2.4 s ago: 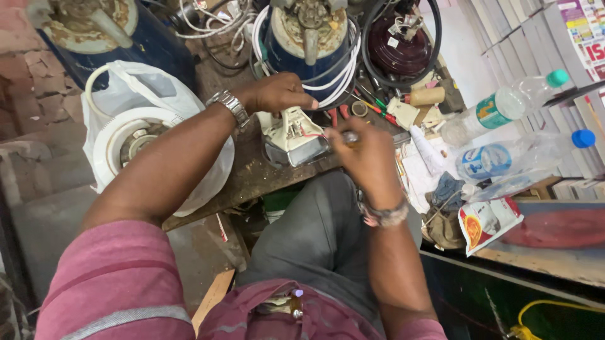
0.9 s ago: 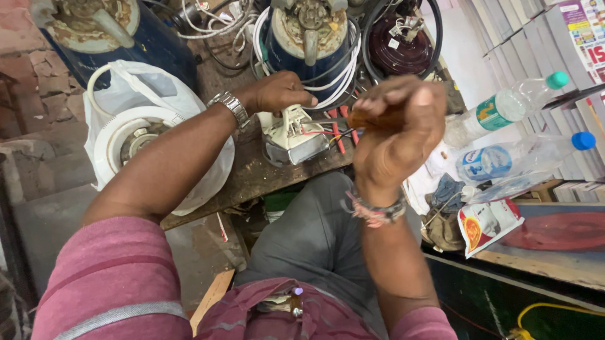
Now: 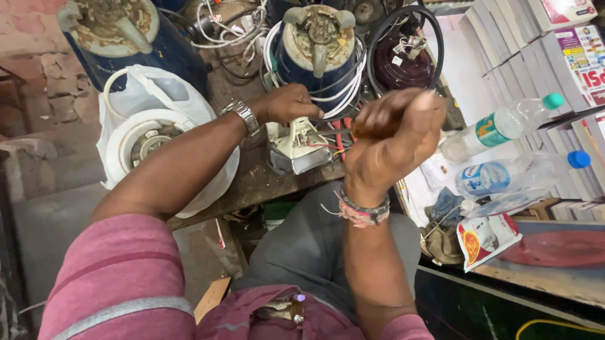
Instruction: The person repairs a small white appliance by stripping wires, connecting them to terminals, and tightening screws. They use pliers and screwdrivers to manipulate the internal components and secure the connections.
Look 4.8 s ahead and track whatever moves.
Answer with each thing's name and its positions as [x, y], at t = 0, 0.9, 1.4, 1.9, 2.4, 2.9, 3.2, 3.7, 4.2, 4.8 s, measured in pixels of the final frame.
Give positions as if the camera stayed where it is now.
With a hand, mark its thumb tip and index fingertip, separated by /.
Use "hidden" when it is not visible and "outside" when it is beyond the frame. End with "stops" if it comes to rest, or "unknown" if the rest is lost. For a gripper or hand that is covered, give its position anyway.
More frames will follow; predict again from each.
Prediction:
orange-handled screwdriver: [357, 124] [364, 122] [365, 112] [362, 112] [367, 111] [364, 102] [363, 104] [364, 111] hidden hidden
short cord piece with red and black wires: [333, 146] [333, 146] [333, 146] [333, 146] [333, 146] [333, 146] [333, 146] [333, 146] [331, 137] [319, 156]
right hand: [422, 100]/[393, 111] [433, 96]/[405, 106] [446, 79]/[412, 96] [429, 80]/[398, 105] [437, 86]/[407, 95] [433, 56]/[412, 65] [428, 67]/[417, 58] [426, 91]/[417, 72] [332, 145]/[333, 129] [324, 162]/[328, 157]

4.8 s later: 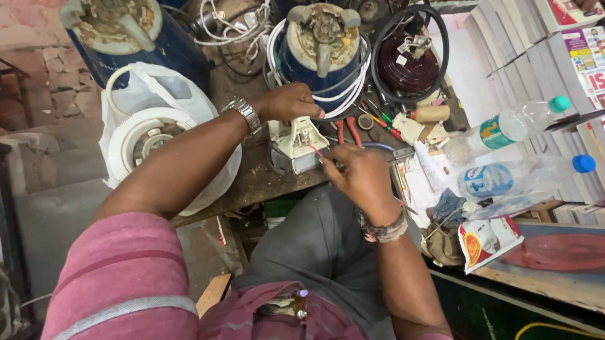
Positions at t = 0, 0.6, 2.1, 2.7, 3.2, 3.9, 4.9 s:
orange-handled screwdriver: hidden hidden [349, 156] [393, 186] [402, 171] [406, 141] [376, 142]
short cord piece with red and black wires: [320, 156] [325, 140] [327, 142] [381, 139] [413, 91] hidden hidden
right hand: [326, 162]/[330, 158] [328, 139]/[337, 139] [332, 145]/[341, 150] [385, 143]/[383, 147] [412, 111]/[413, 106] [417, 137]/[433, 104] [403, 149]/[440, 137]

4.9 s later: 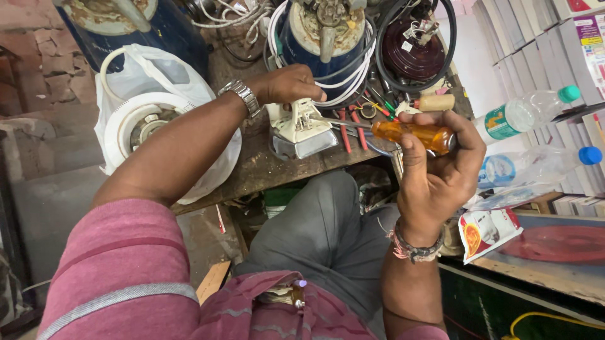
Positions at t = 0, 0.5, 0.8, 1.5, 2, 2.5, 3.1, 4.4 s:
orange-handled screwdriver: [380, 128] [386, 129] [384, 124] [397, 140] [392, 147] [361, 141] hidden hidden
left hand: [324, 97]/[291, 102] [323, 97]/[291, 101] [323, 97]/[291, 99] [322, 97]/[291, 102] [323, 96]/[290, 97] [323, 96]/[290, 99] [319, 93]/[301, 104] [320, 95]/[307, 99]
right hand: [407, 136]/[446, 124] [403, 138]/[434, 123] [396, 135]/[417, 108] [417, 151]/[437, 138] [405, 154]/[425, 141] [373, 149]/[383, 132] [339, 132]/[331, 118] [325, 115]/[329, 102]

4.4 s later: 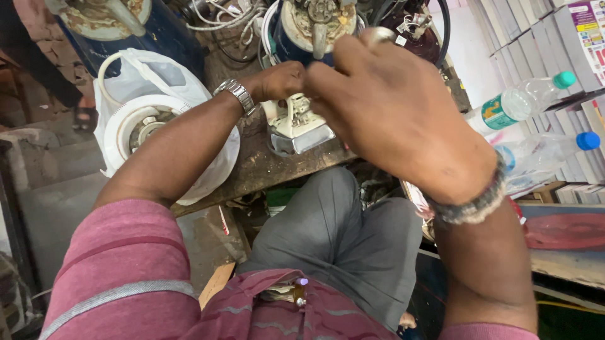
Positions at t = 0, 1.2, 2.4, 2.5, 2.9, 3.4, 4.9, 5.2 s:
orange-handled screwdriver: hidden [342, 141] [310, 137] stops
green-handled screwdriver: [385, 98] [385, 98] hidden hidden [359, 151] [318, 142] [299, 156] [315, 161]
left hand: [315, 90]/[303, 95] [315, 92]/[283, 95] [320, 87]/[289, 91] [319, 87]/[289, 93] [320, 89]/[287, 94] [321, 91]/[290, 101] [326, 82]/[291, 96] [326, 85]/[291, 97]
right hand: [317, 104]/[320, 90] [322, 160]/[327, 149] [388, 85]/[397, 72] [392, 84]/[403, 77] [357, 151]/[367, 140] [313, 144]/[320, 135] [285, 159]/[288, 142] [309, 167]/[323, 145]

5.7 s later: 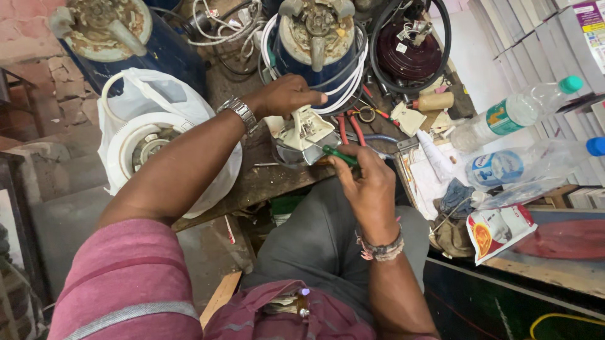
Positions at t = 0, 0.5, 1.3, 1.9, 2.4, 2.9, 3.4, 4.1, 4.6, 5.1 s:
green-handled screwdriver: [336, 154] [318, 150] [319, 152] [319, 154] [308, 140] [316, 151] [307, 160] [307, 180] [320, 169] [303, 157]
left hand: [325, 99]/[287, 108] [327, 99]/[289, 111] [327, 100]/[295, 115] [328, 100]/[296, 116] [323, 92]/[291, 111] [322, 93]/[291, 114] [326, 112]/[294, 122] stops
right hand: [333, 160]/[343, 149] [322, 162]/[322, 148] [323, 173]/[319, 154] [313, 160]/[315, 147] [304, 155]/[308, 144] [310, 155]/[316, 149] [305, 177]/[302, 166] [305, 195]/[306, 175] [315, 174]/[317, 160] [301, 177]/[301, 159]

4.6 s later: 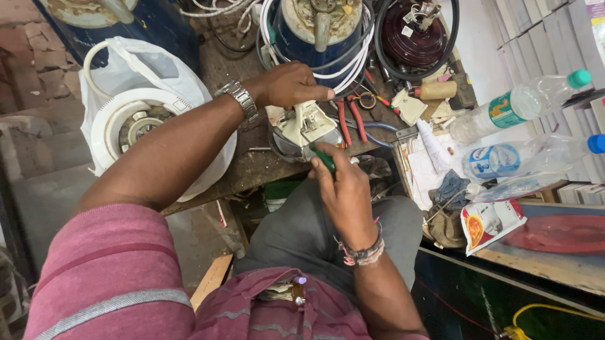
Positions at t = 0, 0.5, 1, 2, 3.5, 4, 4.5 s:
white clothes iron: [304, 127] [305, 127] [304, 124] [298, 132] [259, 113] [264, 116] [264, 115]
orange-handled screwdriver: [312, 147] [312, 147] [312, 147] [312, 147] [385, 160] [395, 138] [381, 100]
green-handled screwdriver: [320, 156] [304, 142] [306, 138] [284, 157] stops
left hand: [330, 95]/[293, 104] [329, 92]/[296, 106] [327, 89]/[291, 102] [324, 104]/[286, 108] [290, 127]/[269, 106] [289, 136]/[268, 115] [314, 116]/[293, 108]
right hand: [315, 160]/[317, 146] [300, 162]/[301, 144] [302, 154]/[304, 142] [317, 179]/[320, 169] [398, 176]/[399, 163] [410, 148]/[405, 145] [378, 132]/[380, 123]

